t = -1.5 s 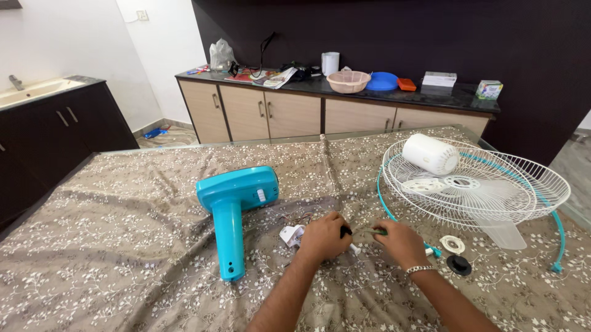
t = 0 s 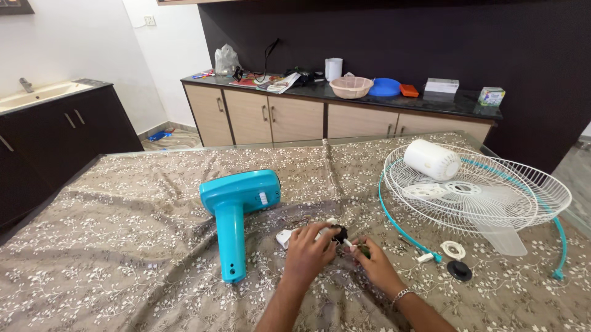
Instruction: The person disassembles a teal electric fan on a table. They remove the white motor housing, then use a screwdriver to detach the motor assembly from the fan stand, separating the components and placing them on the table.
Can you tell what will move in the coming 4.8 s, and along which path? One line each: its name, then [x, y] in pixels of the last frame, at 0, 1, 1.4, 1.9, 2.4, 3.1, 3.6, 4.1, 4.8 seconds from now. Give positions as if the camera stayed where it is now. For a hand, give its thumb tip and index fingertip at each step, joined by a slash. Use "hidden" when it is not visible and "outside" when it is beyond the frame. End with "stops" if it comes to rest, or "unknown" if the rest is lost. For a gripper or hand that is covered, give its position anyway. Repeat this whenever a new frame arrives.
green-handled screwdriver: [362, 249] [367, 252] [365, 254] [364, 253] [365, 257] [381, 241] [361, 264] stops
left hand: [335, 246]/[335, 231] [331, 265]/[330, 233] [332, 262]/[332, 234] [333, 265]/[333, 234] [333, 265]/[333, 233] [332, 257]/[321, 226] [332, 260]/[323, 230] [332, 263]/[327, 235] [331, 262]/[327, 236]
right hand: [352, 250]/[351, 249] [354, 253]/[359, 248] [355, 254]/[359, 245] [357, 255]/[357, 241] [355, 257]/[354, 239] [372, 242]/[369, 239] [360, 253]/[352, 256] [358, 253]/[351, 262] [357, 255]/[351, 261]

